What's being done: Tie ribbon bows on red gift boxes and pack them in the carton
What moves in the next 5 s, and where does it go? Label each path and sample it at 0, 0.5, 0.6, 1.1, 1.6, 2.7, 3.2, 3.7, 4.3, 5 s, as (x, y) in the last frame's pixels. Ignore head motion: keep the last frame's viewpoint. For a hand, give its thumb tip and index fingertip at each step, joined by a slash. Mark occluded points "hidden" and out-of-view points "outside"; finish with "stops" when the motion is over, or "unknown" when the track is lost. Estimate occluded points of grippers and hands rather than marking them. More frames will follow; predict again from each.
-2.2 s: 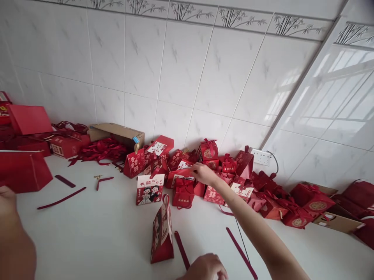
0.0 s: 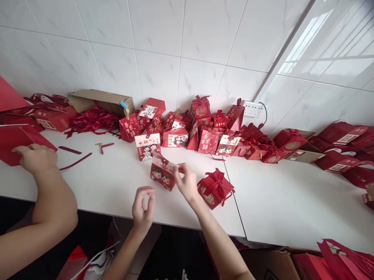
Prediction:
triangular gift box with cartoon couple: (164, 171) (191, 214) (191, 215) (192, 220) (187, 216) (190, 220) (190, 221) (192, 222) (194, 212) (199, 203)
square red gift box with ribbon bow and cord handle: (215, 189) (215, 189) (216, 185) (191, 151) (191, 151) (191, 151) (178, 151) (173, 152) stops
short dark red strap: (180, 180) (180, 180) (180, 180) (180, 180) (202, 186) (213, 157) stops
short dark red strap: (223, 176) (223, 176) (223, 176) (223, 176) (223, 176) (221, 160) (218, 159) stops
left hand: (153, 193)/(155, 190) (185, 217)/(193, 192) (190, 220)/(197, 190) (205, 234)/(207, 214) (194, 228)/(190, 210) (203, 216)/(194, 206) (203, 216)/(194, 205) (202, 216)/(194, 205) (206, 193)/(197, 197) (196, 188)/(203, 184)
right hand: (176, 168)/(175, 171) (221, 205)/(216, 205) (217, 197)/(214, 197) (188, 182)/(185, 182) (210, 191)/(206, 193) (225, 164)/(224, 162) (180, 156)/(183, 140) (193, 166)/(196, 159) (221, 188)/(212, 184) (213, 185)/(208, 182)

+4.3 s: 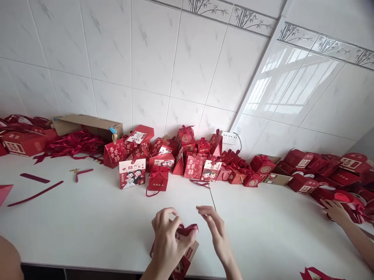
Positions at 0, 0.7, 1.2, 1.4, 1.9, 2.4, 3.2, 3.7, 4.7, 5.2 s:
triangular gift box with cartoon couple: (178, 253) (187, 245) (189, 204) (189, 206) (186, 212) (188, 213) (187, 213) (188, 213) (189, 211) (219, 248)
left hand: (191, 225)/(181, 230) (180, 219)/(187, 214) (191, 187)/(192, 189) (190, 189)/(192, 189) (190, 192)/(190, 193) (188, 195)/(195, 191) (189, 196)/(190, 186) (188, 197)/(187, 190) (180, 212)/(177, 187) (209, 272)/(199, 232)
right hand: (205, 217)/(197, 213) (197, 214)/(192, 211) (197, 185)/(198, 178) (195, 190)/(195, 190) (194, 197)/(196, 194) (195, 200)/(192, 200) (193, 198)/(193, 199) (193, 197)/(194, 197) (199, 209)/(196, 205) (219, 238)/(214, 229)

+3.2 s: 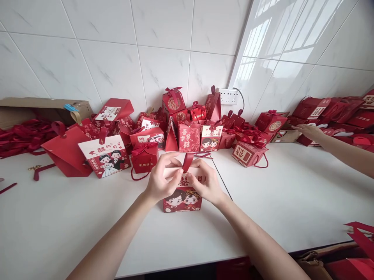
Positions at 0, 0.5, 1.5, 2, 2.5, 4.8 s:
triangular gift box with cartoon couple: (182, 192) (183, 192) (186, 189) (235, 236) (268, 264) hidden
left hand: (182, 171)/(181, 156) (181, 171)/(177, 162) (174, 192)/(166, 164) (224, 279)/(199, 223) outside/(217, 264) unknown
right hand: (188, 172)/(189, 173) (187, 170)/(190, 170) (199, 184)/(195, 180) (233, 219)/(223, 206) outside/(267, 242) unknown

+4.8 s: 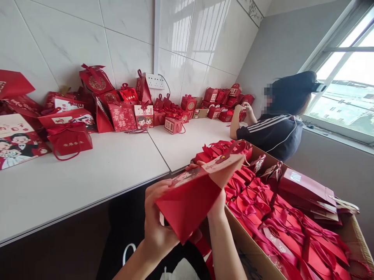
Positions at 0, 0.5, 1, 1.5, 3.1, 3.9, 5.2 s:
triangular gift box with cartoon couple: (196, 194) (186, 182) (199, 199) (304, 161) hidden hidden hidden
square red gift box with ribbon bow and cord handle: (70, 140) (70, 140) (70, 140) (70, 140) (70, 140) (70, 140) (87, 164)
left hand: (189, 215)/(166, 185) (174, 193)/(173, 182) (190, 219)/(184, 191) (209, 208)/(223, 199) (207, 208)/(222, 199) (158, 177)/(165, 175) (53, 162)/(61, 161)

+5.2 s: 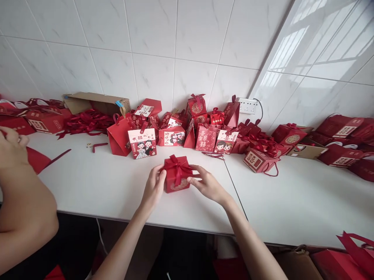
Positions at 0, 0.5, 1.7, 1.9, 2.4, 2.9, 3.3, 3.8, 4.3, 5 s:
square red gift box with ribbon bow and cord handle: (177, 174) (191, 190) (198, 191) (194, 198) stops
left hand: (163, 168)/(165, 165) (186, 186)/(181, 177) (191, 203)/(185, 214) (152, 175)/(151, 181) (176, 122)/(177, 128) (204, 111)/(205, 119) (152, 154)/(136, 167) (181, 191)/(181, 190) (191, 178)/(193, 179) (176, 193)/(166, 206)
right hand: (188, 178)/(187, 166) (207, 183)/(209, 196) (212, 201)/(216, 211) (244, 189)/(246, 199) (248, 127)/(247, 124) (216, 113)/(215, 106) (264, 166)/(266, 165) (202, 200)/(213, 205) (199, 222)/(211, 233) (224, 185)/(233, 200)

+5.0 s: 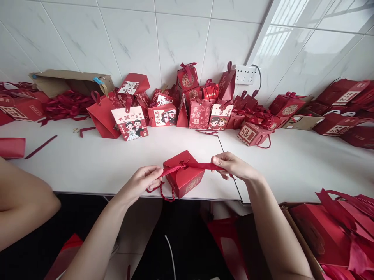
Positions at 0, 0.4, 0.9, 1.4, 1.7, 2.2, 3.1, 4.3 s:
square red gift box with ribbon bow and cord handle: (183, 173) (185, 180) (186, 179) (189, 181) stops
left hand: (164, 168)/(155, 182) (161, 174)/(151, 186) (174, 167)/(164, 177) (171, 170)/(162, 181) (175, 171)/(169, 178) (184, 161)/(185, 169) (185, 170)/(184, 174) (171, 166)/(170, 178)
right hand: (210, 158)/(220, 171) (210, 170)/(217, 181) (204, 175)/(208, 186) (193, 171)/(185, 172) (184, 166)/(175, 170) (186, 166)/(183, 168) (188, 164)/(196, 169) (205, 172)/(195, 173)

